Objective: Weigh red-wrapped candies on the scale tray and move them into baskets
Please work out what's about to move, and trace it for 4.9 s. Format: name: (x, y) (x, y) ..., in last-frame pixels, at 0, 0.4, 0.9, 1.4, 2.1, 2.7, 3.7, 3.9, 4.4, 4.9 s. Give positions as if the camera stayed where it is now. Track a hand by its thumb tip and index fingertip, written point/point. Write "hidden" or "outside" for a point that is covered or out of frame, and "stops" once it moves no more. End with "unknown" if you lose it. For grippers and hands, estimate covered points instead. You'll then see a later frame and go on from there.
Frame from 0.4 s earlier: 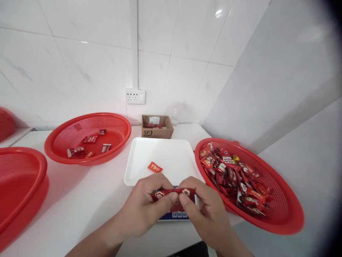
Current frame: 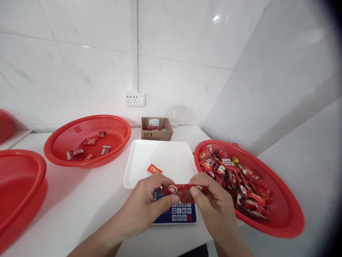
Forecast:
dark red flower-patterned candy packet: (181, 193) (174, 181) (172, 166) stops
red and white candy packet: hidden hidden hidden hidden (189, 178) (169, 184) (165, 180) (167, 183) (167, 189) (162, 193)
dark red candy packet with white lettering: hidden hidden hidden hidden (202, 170) (187, 197) (184, 195) (187, 195) (188, 199) (187, 202)
left hand: (178, 193)/(175, 194) (170, 178)/(168, 182) (162, 168)/(156, 151) (164, 170)/(158, 154) (178, 187)/(178, 169) (162, 178)/(161, 175) (169, 184)/(171, 173) (170, 188)/(173, 178) (168, 188)/(176, 189) (167, 185)/(169, 200)
right hand: (191, 186)/(190, 196) (181, 173)/(180, 178) (190, 170)/(191, 154) (213, 186)/(205, 175) (198, 174)/(200, 158) (186, 194)/(169, 183) (167, 194)/(168, 192) (170, 194)/(169, 197) (174, 196)/(172, 201) (168, 203)/(174, 209)

